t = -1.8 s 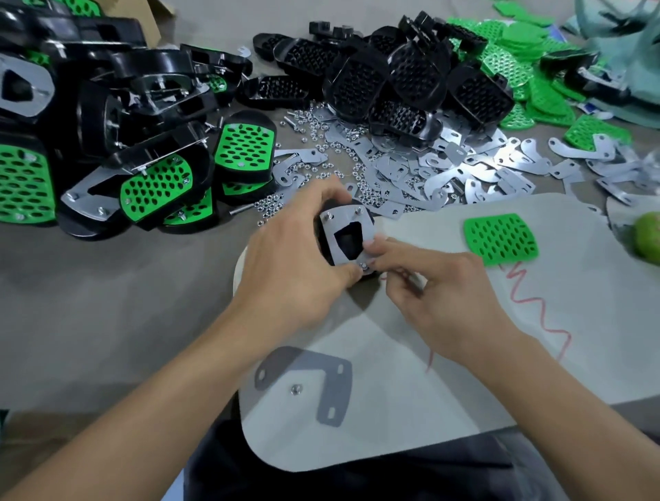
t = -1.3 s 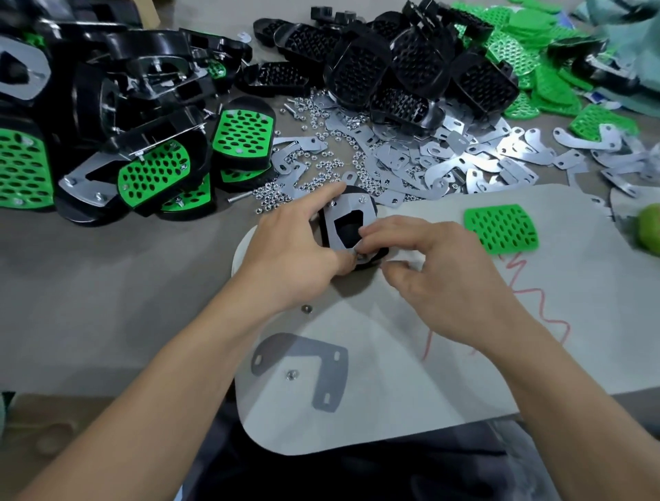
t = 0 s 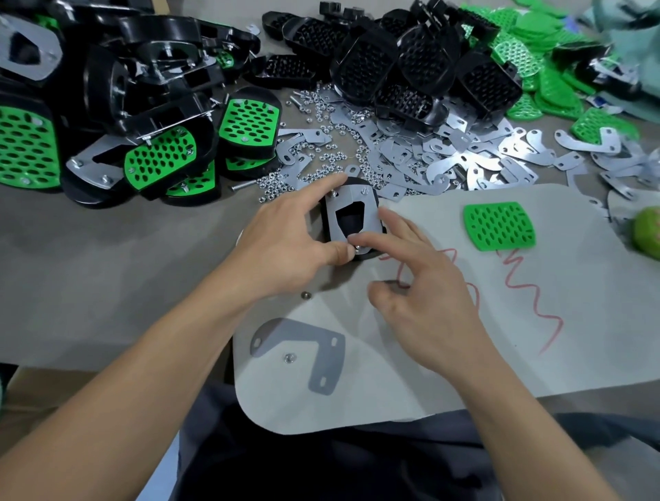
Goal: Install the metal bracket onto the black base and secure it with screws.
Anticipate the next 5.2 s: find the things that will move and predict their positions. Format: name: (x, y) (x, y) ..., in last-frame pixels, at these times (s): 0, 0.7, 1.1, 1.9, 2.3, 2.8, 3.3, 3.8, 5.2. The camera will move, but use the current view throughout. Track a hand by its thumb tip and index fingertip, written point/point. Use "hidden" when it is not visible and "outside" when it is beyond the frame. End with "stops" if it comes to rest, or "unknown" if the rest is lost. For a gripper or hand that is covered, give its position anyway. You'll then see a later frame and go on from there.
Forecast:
black base with metal bracket and green insert: (353, 218) (353, 219) (348, 215) (348, 208) (343, 209) (342, 205) (342, 205) (347, 203) (339, 206)
left hand: (349, 249)/(343, 170) (352, 248)/(343, 171) (356, 248)/(344, 174) (314, 245)/(333, 169) (342, 255)/(338, 169) (341, 255)/(338, 172) (365, 253)/(338, 169) (340, 249)/(339, 173) (348, 253)/(337, 173)
right hand: (380, 289)/(345, 238) (390, 287)/(363, 265) (371, 236)/(364, 240) (343, 240)/(342, 251) (351, 238)/(349, 255) (345, 232)/(346, 250) (353, 234)/(363, 238) (349, 238)/(353, 251) (356, 239)/(350, 231)

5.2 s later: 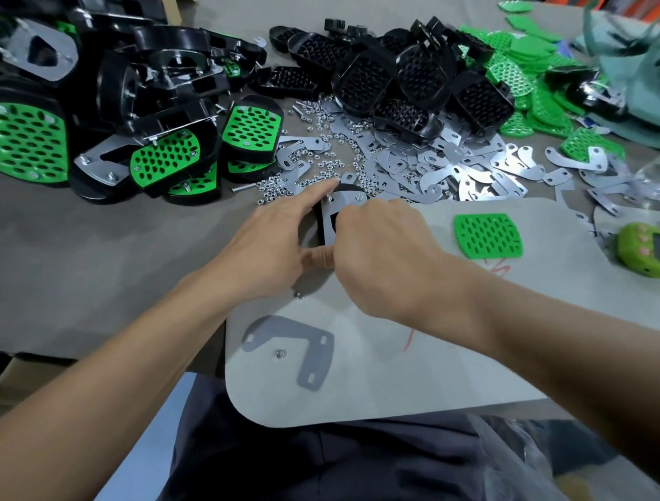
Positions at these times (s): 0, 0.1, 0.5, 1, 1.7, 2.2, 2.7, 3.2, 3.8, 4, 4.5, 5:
black base with metal bracket and green insert: (334, 210) (336, 210) (339, 205) (335, 204) (338, 201) (352, 203) (349, 221) (359, 221) (356, 203) (362, 187) (354, 183) (350, 210)
left hand: (340, 255)/(334, 179) (342, 254)/(336, 179) (321, 251)/(333, 182) (344, 256)/(339, 179) (331, 251)/(339, 153) (347, 178)/(358, 149) (350, 174)/(350, 174) (359, 191)/(371, 165) (331, 173)/(341, 152) (355, 194)/(350, 156) (351, 187)/(349, 151) (351, 199)/(357, 164)
right hand: (348, 242)/(343, 233) (345, 232)/(343, 244) (336, 243)/(330, 255) (330, 237)/(333, 238) (363, 221)/(345, 191) (368, 181)/(368, 156) (365, 191)/(362, 169) (365, 214)/(353, 180) (351, 216)/(350, 183) (357, 206)/(356, 170) (356, 194)/(344, 169) (359, 195)/(351, 187)

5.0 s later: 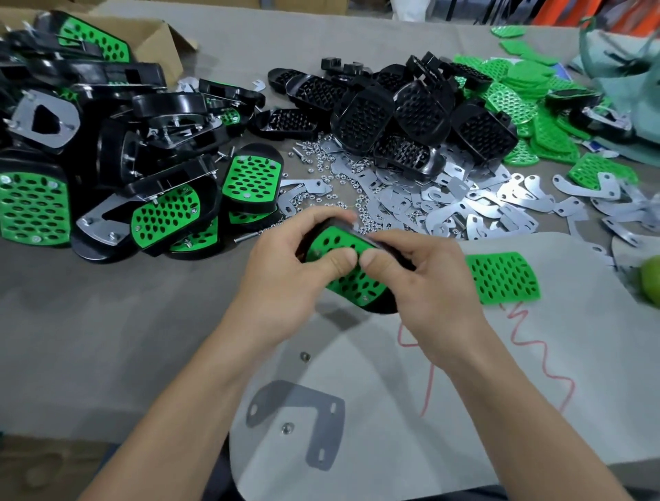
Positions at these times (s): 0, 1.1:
black base with metal bracket and green insert: (355, 267) (242, 177)
left hand: (356, 255)/(359, 219) (125, 173)/(110, 111)
right hand: (363, 251)/(354, 242) (294, 171)/(225, 162)

